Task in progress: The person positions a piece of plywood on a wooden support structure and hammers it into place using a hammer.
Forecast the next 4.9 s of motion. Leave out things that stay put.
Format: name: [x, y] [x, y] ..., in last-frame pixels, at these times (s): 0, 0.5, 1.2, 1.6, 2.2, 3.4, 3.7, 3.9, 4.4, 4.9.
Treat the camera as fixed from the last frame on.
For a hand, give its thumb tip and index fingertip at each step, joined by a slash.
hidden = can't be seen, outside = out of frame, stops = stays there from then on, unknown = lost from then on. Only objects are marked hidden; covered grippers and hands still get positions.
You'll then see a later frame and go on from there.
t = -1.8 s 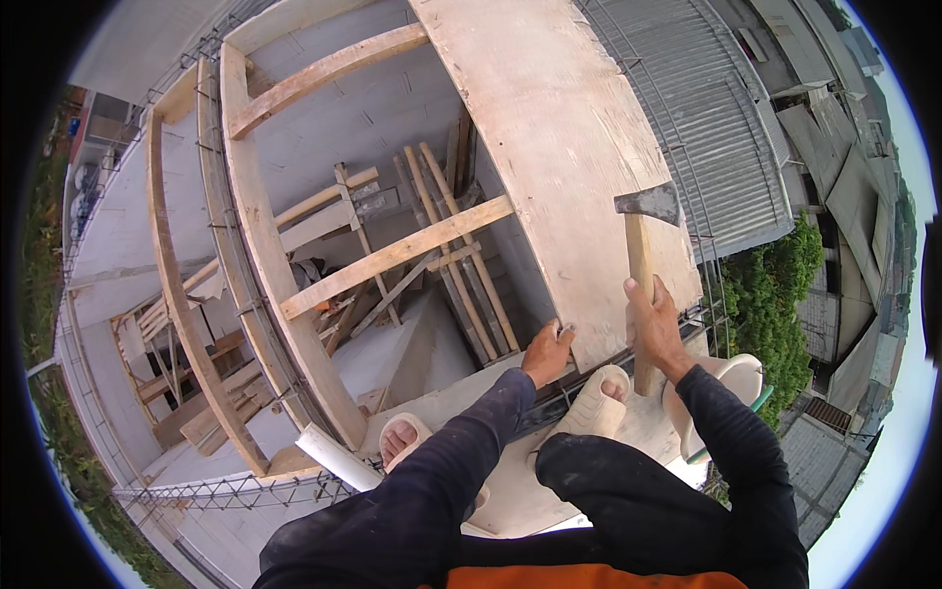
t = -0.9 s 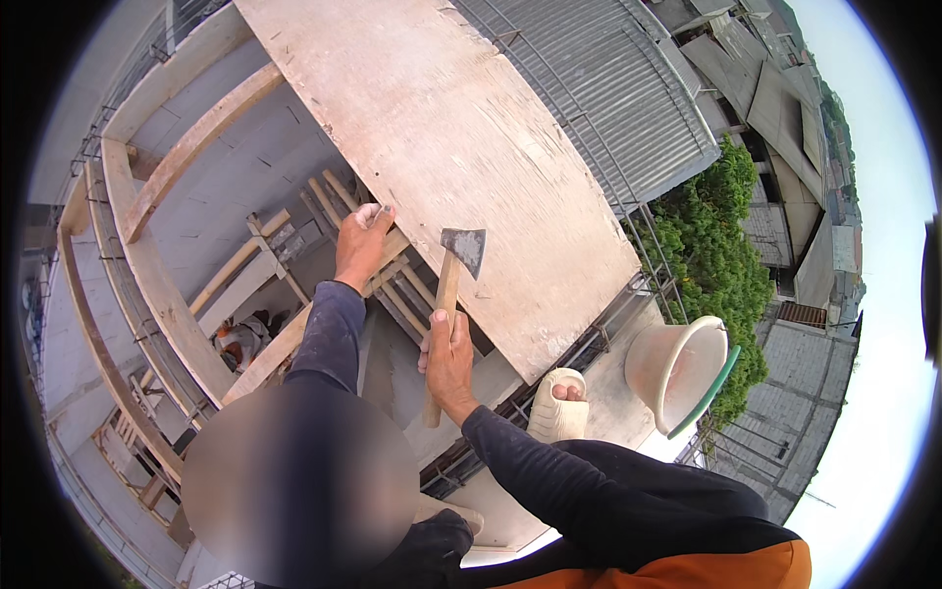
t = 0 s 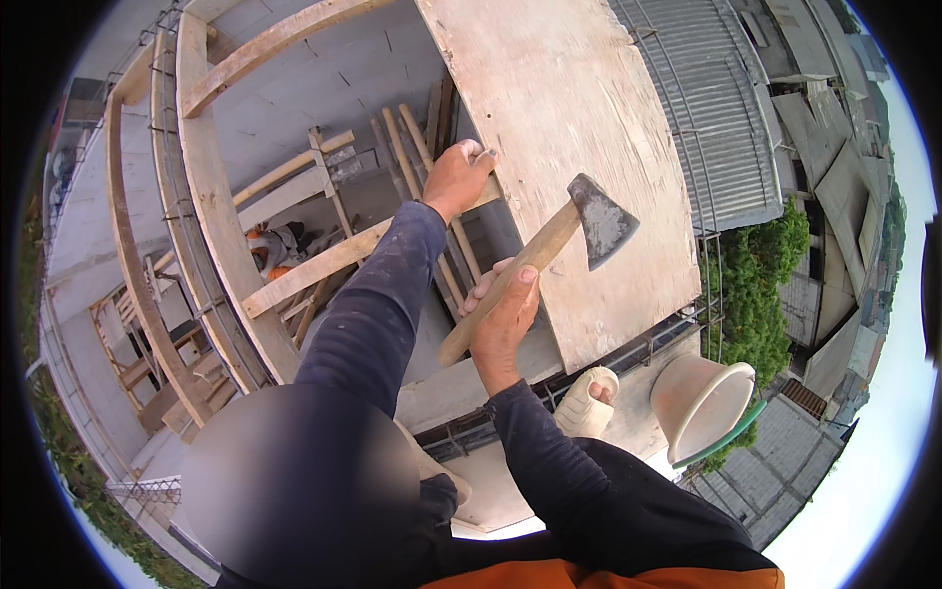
hatchet with wooden handle: [545, 247] [512, 231] [548, 315] [552, 400] [549, 394] [681, 341] [661, 301] [684, 284] [674, 293] [674, 304]
left hand: [496, 152]/[483, 159] [500, 154]/[487, 161] [494, 168]/[465, 149] [566, 319]/[544, 324] [570, 320]/[554, 328] [624, 293]/[657, 256] [596, 279]/[627, 243] [591, 265]/[623, 236] [590, 284]/[636, 239] unknown
right hand: [531, 264]/[493, 269] [513, 244]/[483, 264] [533, 321]/[513, 338] [540, 405]/[513, 412] [547, 401]/[517, 409] [672, 349]/[651, 341] [652, 326]/[638, 321] [675, 305]/[655, 301] [669, 310]/[651, 309] [667, 314]/[650, 316]

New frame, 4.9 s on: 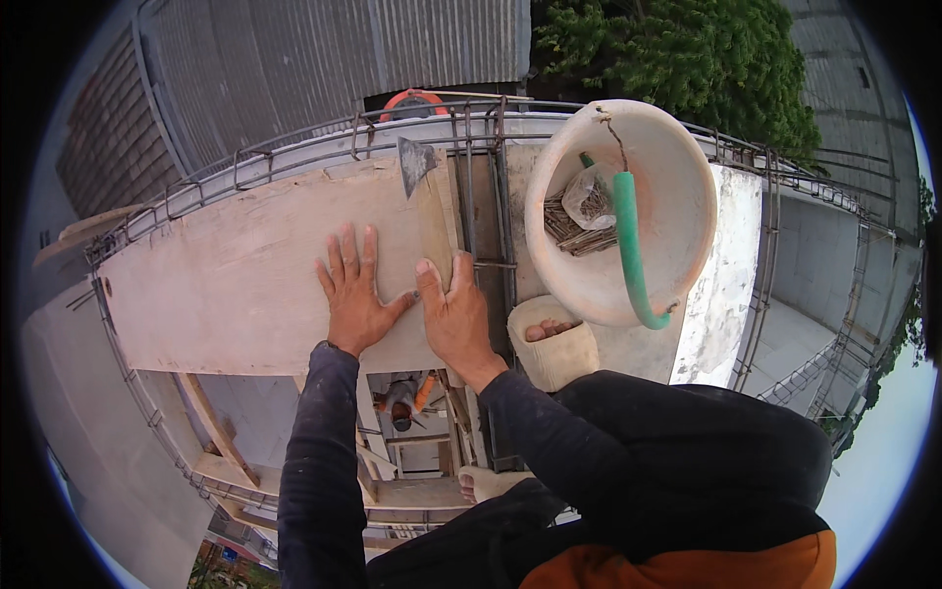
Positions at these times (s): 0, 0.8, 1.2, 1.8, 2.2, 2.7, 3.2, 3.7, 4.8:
hatchet with wooden handle: [433, 221] [451, 224] [429, 210] [427, 219] [298, 197] [295, 206] [281, 191] [290, 188] [219, 182]
right hand: [422, 264]/[443, 255] [439, 250]/[446, 260] [424, 249]/[440, 253] [415, 243]/[425, 260] [308, 220]/[341, 222] [304, 231]/[337, 232] [284, 219]/[321, 203] [296, 207]/[332, 191] [235, 196]/[248, 172]

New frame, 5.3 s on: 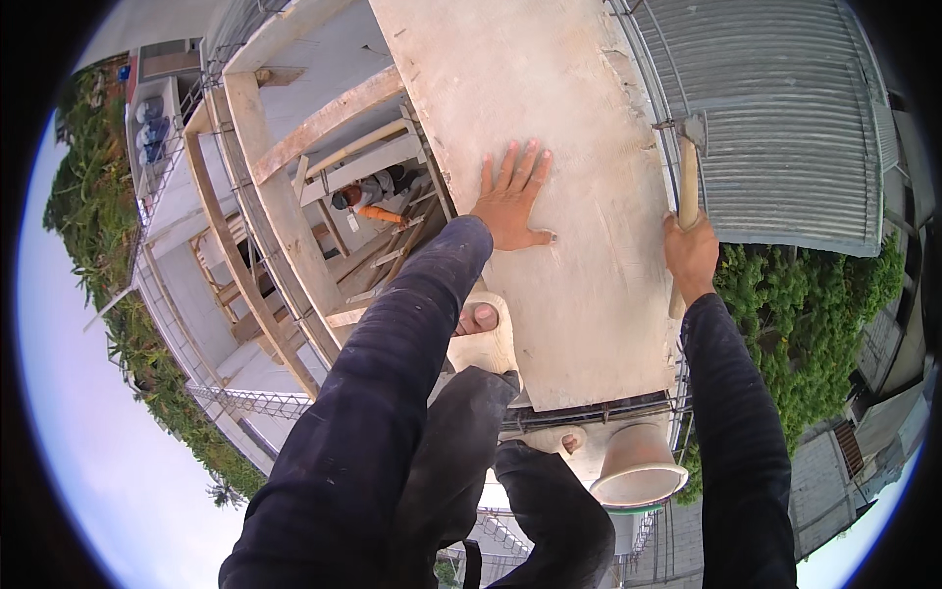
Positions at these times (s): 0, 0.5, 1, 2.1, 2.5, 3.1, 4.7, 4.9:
hatchet with wooden handle: [689, 184] [692, 203] [705, 210] [459, 92] [455, 95] [466, 87] [607, 71] [600, 74]
left hand: [552, 236]/[544, 155] [541, 219]/[533, 155] [424, 84]/[441, 96] [412, 38]/[417, 61] [416, 36]/[420, 57] [401, 48]/[399, 58] [570, 12]/outside [568, 16]/outside
right hand: [670, 215]/[685, 217] [671, 224]/[683, 232] [680, 230]/[693, 235] [463, 116]/[482, 130] [464, 120]/[481, 133] [487, 113]/[513, 129] [603, 99]/[616, 116] [600, 102]/[616, 119]

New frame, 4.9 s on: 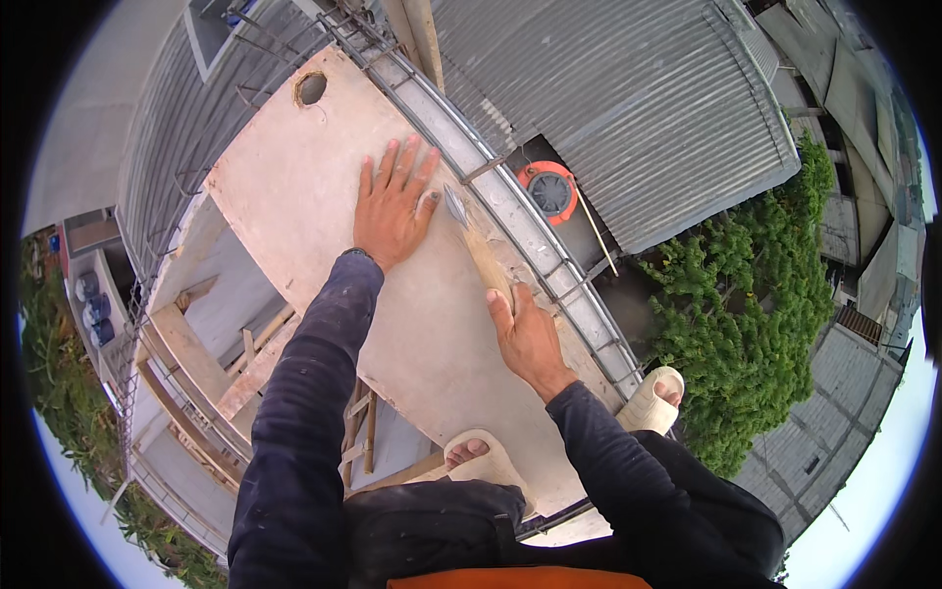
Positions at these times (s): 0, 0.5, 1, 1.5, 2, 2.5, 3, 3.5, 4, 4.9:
hatchet with wooden handle: [483, 256] [494, 256] [506, 254] [393, 89] [375, 72] [374, 55] [384, 80] [334, 75] [246, 138] [230, 146]
left hand: [432, 196]/[437, 149] [430, 186]/[433, 141] [371, 165]/[321, 104] [366, 179]/[314, 112] stops
right hand: [493, 296]/[514, 294] [495, 285]/[515, 295] [502, 294]/[524, 294] [396, 120]/[431, 119] [382, 94]/[415, 115] [377, 79]/[411, 100] [387, 104]/[428, 118] [331, 95]/[366, 131] [254, 144]/[296, 155] [237, 163]/[277, 161]

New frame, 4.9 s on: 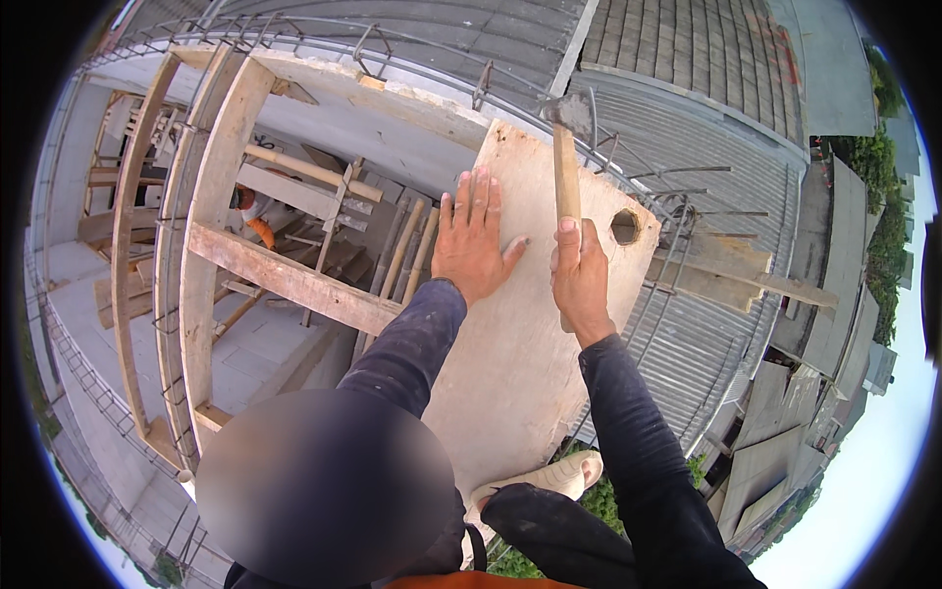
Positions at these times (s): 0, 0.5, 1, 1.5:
hatchet with wooden handle: [567, 181] [543, 185] [572, 262] [590, 256]
right hand: [566, 218]/[561, 242] [552, 220]/[549, 247] [556, 292]/[571, 309] [561, 278]/[579, 285]

